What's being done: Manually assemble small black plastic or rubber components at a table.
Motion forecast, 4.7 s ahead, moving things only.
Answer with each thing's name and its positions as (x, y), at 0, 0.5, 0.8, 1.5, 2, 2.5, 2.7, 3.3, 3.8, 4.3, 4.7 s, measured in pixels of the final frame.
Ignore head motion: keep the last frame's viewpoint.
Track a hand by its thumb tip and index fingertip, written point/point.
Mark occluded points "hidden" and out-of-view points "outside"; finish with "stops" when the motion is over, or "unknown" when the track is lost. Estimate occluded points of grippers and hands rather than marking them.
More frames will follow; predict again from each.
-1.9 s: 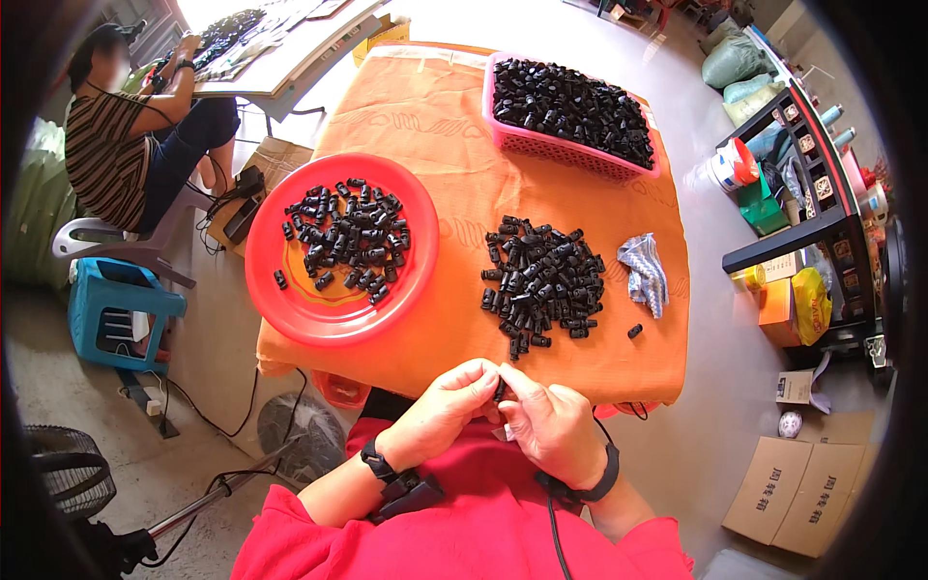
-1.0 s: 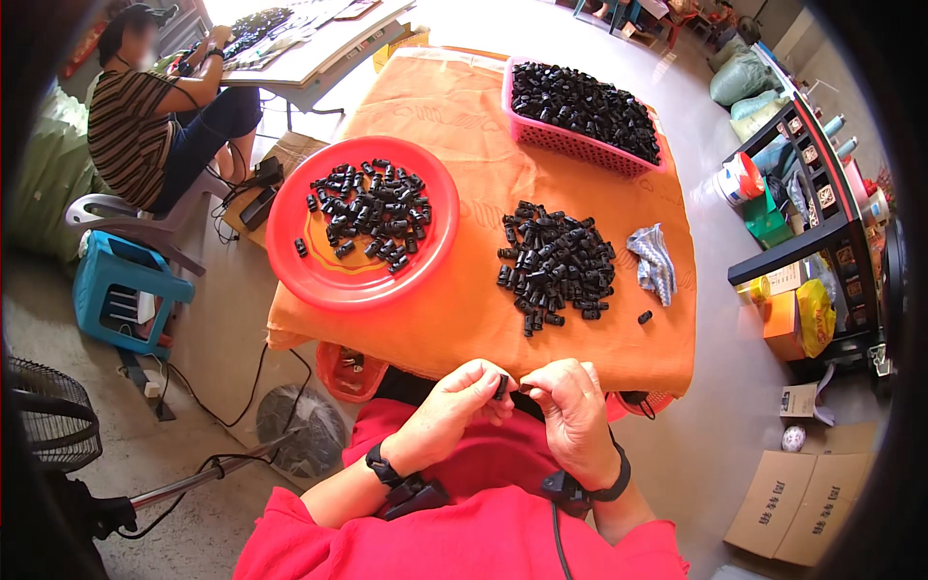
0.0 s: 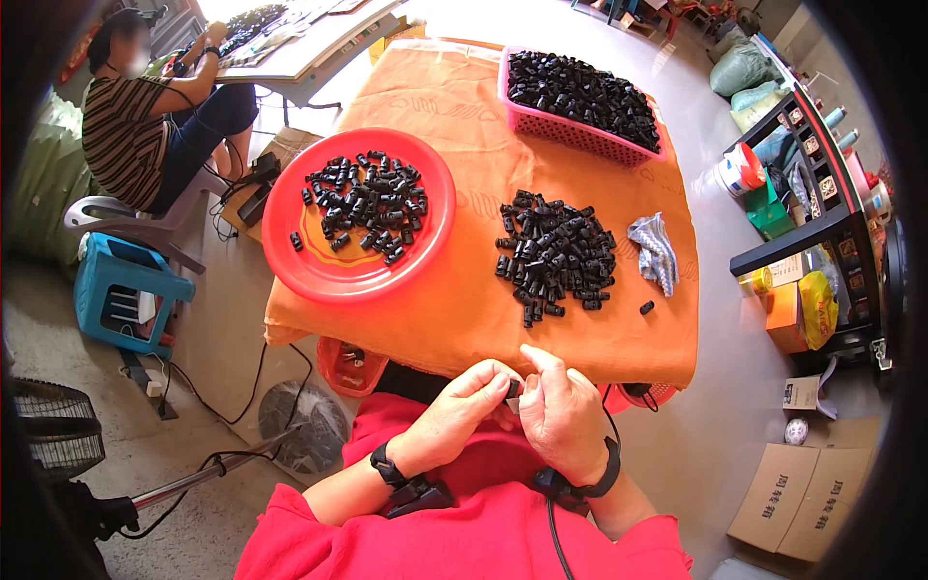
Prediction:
right hand: (531, 385)/(532, 348) (530, 385)/(530, 351) (530, 386)/(528, 351) (523, 387)/(524, 353) (522, 383)/(523, 354) (523, 379)/(523, 355) (520, 380)/(519, 360) (522, 375)/(519, 356) (519, 377)/(514, 360) (518, 377)/(516, 358) (524, 373)/(520, 354)

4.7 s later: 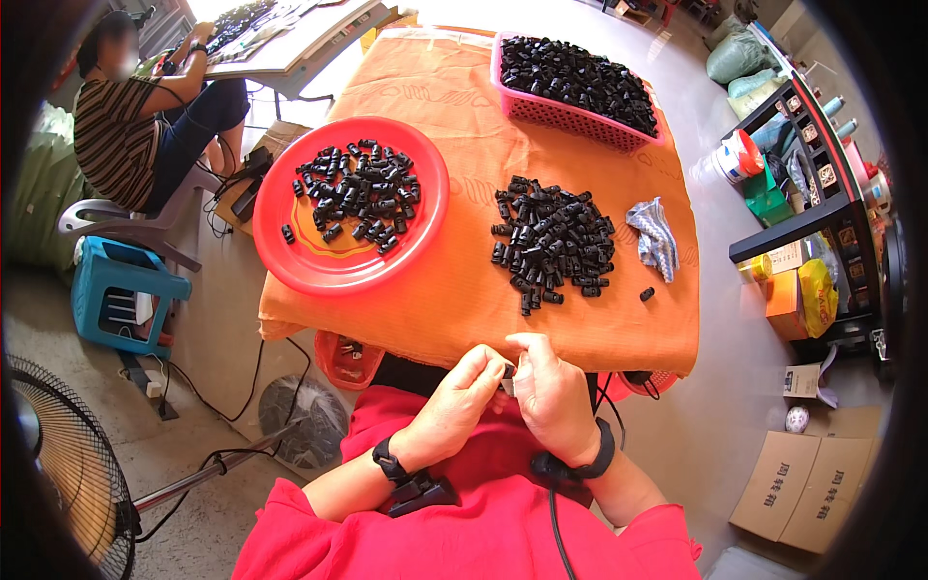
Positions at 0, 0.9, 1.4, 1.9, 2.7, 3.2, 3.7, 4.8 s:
small trimming blade with blue handle: (509, 387) (512, 392) (519, 405) (517, 411) (518, 412) (521, 399) (518, 395) (512, 392)
right hand: (523, 362)/(519, 343) (524, 368)/(520, 347) (515, 377)/(523, 369) (516, 378)/(522, 367) (518, 377)/(521, 367) (524, 366)/(526, 363) (527, 361)/(532, 356) (525, 360)/(530, 353)

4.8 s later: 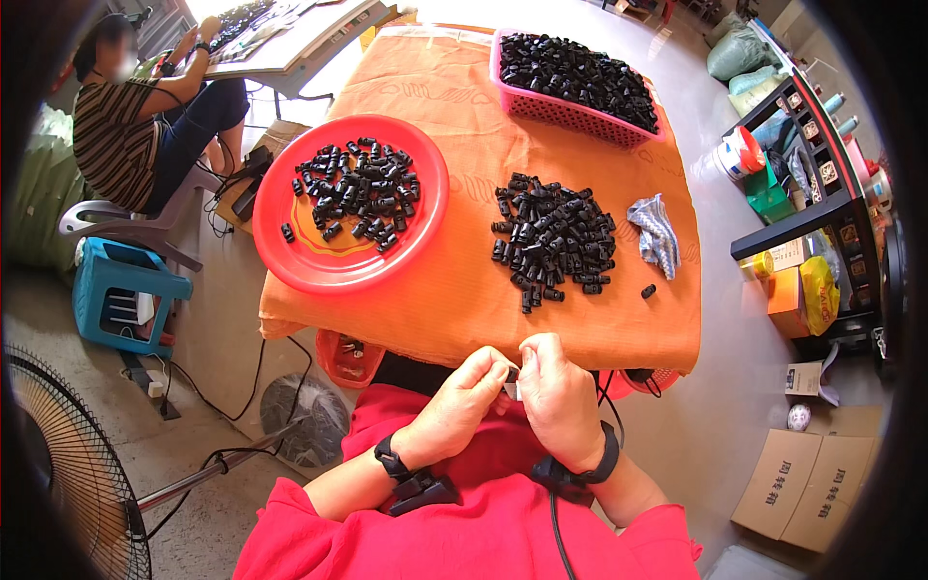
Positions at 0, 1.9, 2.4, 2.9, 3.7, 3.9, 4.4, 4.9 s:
small black plastic component: (512, 374) (505, 369) (505, 369) (504, 374) (504, 375) (504, 375) (505, 373) (489, 336)
small trimming blade with blue handle: (513, 390) (509, 383) (509, 383) (524, 393) (520, 407) (520, 407) (521, 402) (534, 373)
left hand: (502, 364)/(512, 376) (495, 358)/(503, 372) (497, 359)/(504, 373) (499, 362)/(510, 373) (496, 361)/(504, 375) (496, 358)/(503, 373) (496, 357)/(505, 373) (476, 329)/(488, 333)
right hand: (526, 358)/(531, 351) (521, 350)/(524, 346) (525, 349)/(524, 352) (530, 353)/(529, 351) (516, 369)/(521, 368) (516, 369)/(520, 367) (515, 367)/(520, 365) (538, 338)/(539, 343)

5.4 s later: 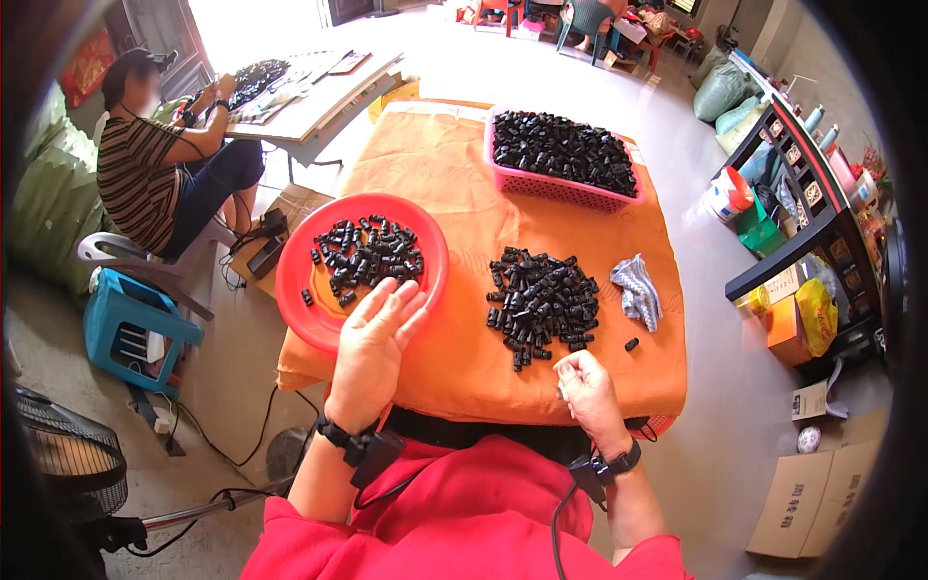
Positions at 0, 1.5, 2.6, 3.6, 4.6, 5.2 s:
small black plastic component: hidden hidden (525, 383) (514, 420) (517, 429) (514, 431)
small trimming blade with blue handle: (561, 393) (556, 399) (560, 400) (537, 449) (529, 461) (527, 447)
left hand: (393, 297)/(405, 282) (508, 319)/(512, 290) (520, 389)/(527, 379) (502, 418)/(520, 415) (503, 425)/(522, 429) (505, 424)/(515, 432)
right hand: (562, 365)/(560, 373) (557, 369)/(552, 378) (561, 371)/(554, 376) (537, 414)/(535, 409) (525, 428)/(525, 419) (532, 414)/(531, 410)

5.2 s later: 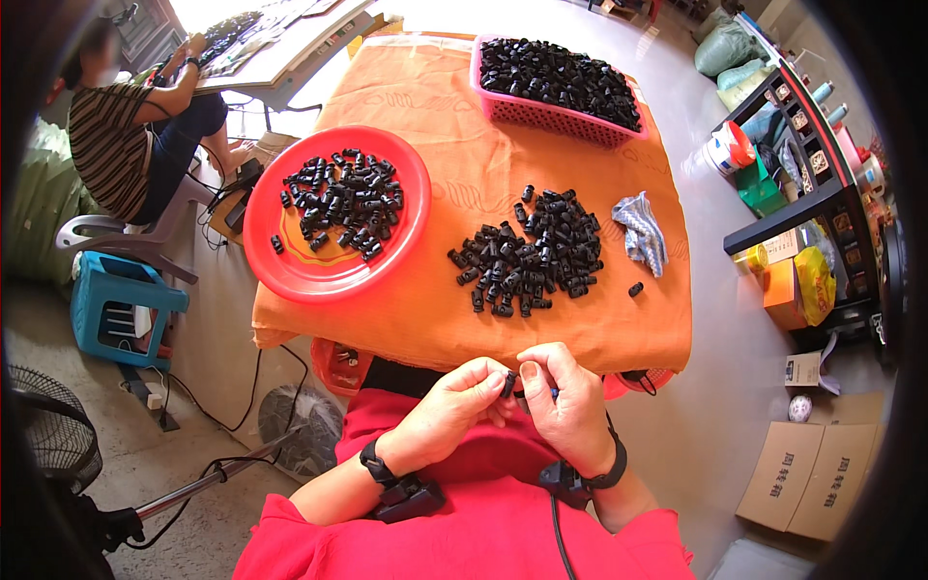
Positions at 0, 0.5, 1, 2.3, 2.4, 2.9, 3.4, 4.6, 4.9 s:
small trimming blade with blue handle: (523, 403) (514, 397) hidden (505, 393) stops

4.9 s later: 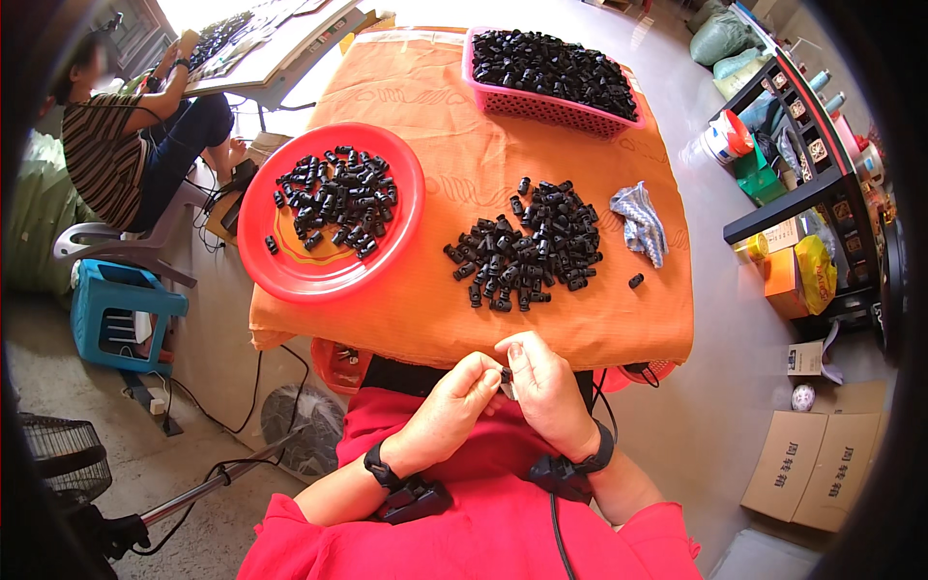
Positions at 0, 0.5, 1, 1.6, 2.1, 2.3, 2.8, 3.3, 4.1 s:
small trimming blade with blue handle: (509, 390) (508, 391) (508, 390) (511, 389) (510, 386) (519, 382) (526, 413) (525, 419) (514, 420)
left hand: (495, 375)/(502, 381) (493, 375)/(504, 381) (492, 372)/(502, 379) (494, 373)/(503, 379) (495, 369)/(504, 377) (498, 368)/(507, 379) (498, 369)/(514, 378) (491, 364)/(504, 378) (485, 361)/(501, 361)
right hand: (509, 355)/(506, 348) (511, 350)/(506, 350) (512, 349)/(508, 349) (510, 351)/(505, 348) (515, 347)/(512, 344) (522, 343)/(515, 344) (521, 368)/(523, 359) (518, 378)/(517, 365) (509, 387)/(519, 370)

